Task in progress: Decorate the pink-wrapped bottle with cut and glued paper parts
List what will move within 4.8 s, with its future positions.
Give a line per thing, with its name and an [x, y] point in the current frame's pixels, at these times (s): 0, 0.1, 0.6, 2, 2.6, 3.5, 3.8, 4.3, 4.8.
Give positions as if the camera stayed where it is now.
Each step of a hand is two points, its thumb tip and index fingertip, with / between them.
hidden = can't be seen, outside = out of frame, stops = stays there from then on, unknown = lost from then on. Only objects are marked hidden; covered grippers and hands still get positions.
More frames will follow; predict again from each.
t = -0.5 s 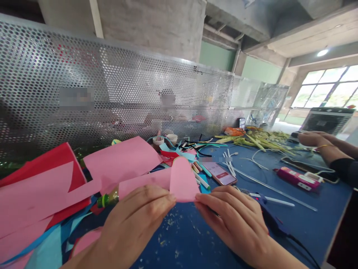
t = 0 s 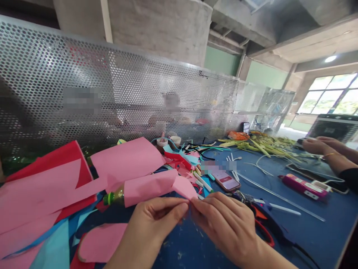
rounded pink paper cutout: [185, 188] [185, 186] [187, 193] [178, 214] [172, 211] [170, 207] [169, 206] [170, 202] [170, 197]
pink-wrapped green bottle: [145, 188] [145, 188] [145, 188] [150, 186] [149, 189] [149, 187] [149, 186] [152, 182] [151, 179]
left hand: [189, 207]/[190, 208] [186, 205]/[188, 206] [183, 205]/[184, 208] [159, 198]/[161, 174] [152, 199]/[160, 176] [163, 193]/[165, 184] [164, 190]/[164, 184] [163, 179]/[163, 178] [163, 186]/[165, 179]
right hand: [195, 210]/[193, 206] [193, 210]/[191, 207] [188, 217]/[184, 213] [184, 195]/[184, 197] [181, 194]/[178, 196] [178, 189]/[177, 192] [178, 191]/[177, 193] [177, 187]/[176, 188] [177, 183]/[176, 184]

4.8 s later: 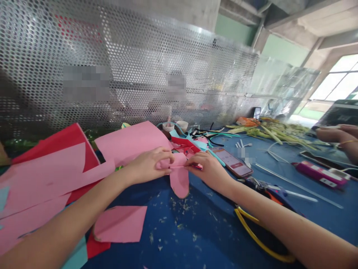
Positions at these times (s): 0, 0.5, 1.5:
rounded pink paper cutout: [180, 182] [178, 175] [190, 176]
left hand: [173, 170]/[173, 164] [168, 165]/[173, 155] [176, 174]/[186, 179]
right hand: [187, 167]/[186, 169] [185, 162]/[183, 162] [202, 174]/[202, 173]

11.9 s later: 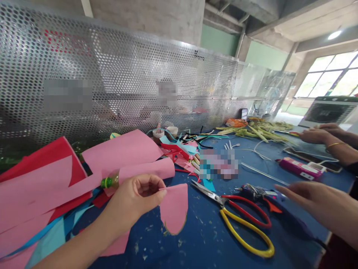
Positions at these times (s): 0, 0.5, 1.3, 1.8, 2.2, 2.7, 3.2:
rounded pink paper cutout: [174, 208] [171, 204] [167, 203] [166, 195] [166, 187] [165, 179] [165, 178]
left hand: [165, 192]/[163, 193] [163, 188]/[161, 191] [160, 187]/[160, 191] [153, 182]/[155, 186] [156, 175]/[155, 180] [155, 169]/[155, 170] [156, 166]/[155, 168]
right hand: [271, 182]/[278, 196] [186, 186]/[183, 184] [178, 185]/[175, 186] [176, 180]/[175, 181] [176, 174]/[172, 174] [174, 166]/[171, 168] [168, 165]/[171, 165]

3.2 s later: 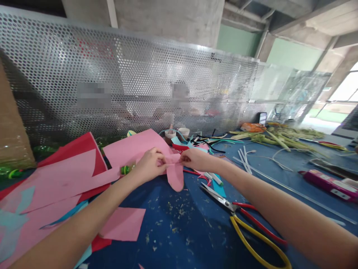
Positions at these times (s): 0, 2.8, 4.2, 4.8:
left hand: [167, 164]/[166, 166] [168, 158]/[166, 154] [163, 162]/[167, 157] [164, 163]/[168, 158]
right hand: [178, 164]/[181, 164] [176, 156]/[174, 155] [177, 160]/[176, 157] [179, 161]/[178, 160]

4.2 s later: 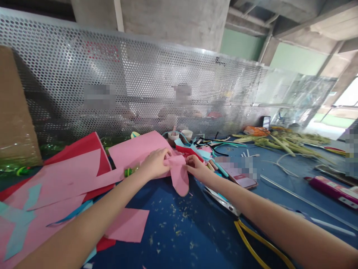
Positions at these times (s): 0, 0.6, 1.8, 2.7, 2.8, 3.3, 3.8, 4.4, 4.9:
rounded pink paper cutout: [180, 178] [180, 178] [180, 177] [183, 163] [183, 162] [182, 154] [177, 149] stops
pink-wrapped green bottle: [158, 167] [159, 168] [157, 169] [153, 177] [153, 178] [157, 178] [157, 181] [157, 184] [157, 186]
blue hot glue gun: hidden hidden hidden [310, 222] [311, 224] [325, 217] [263, 196] [198, 174] [196, 175]
right hand: [181, 162]/[180, 159] [183, 163]/[181, 162] [184, 161]/[183, 159] [309, 223]/[324, 232] [312, 230]/[325, 234] [330, 232]/[330, 234] unknown

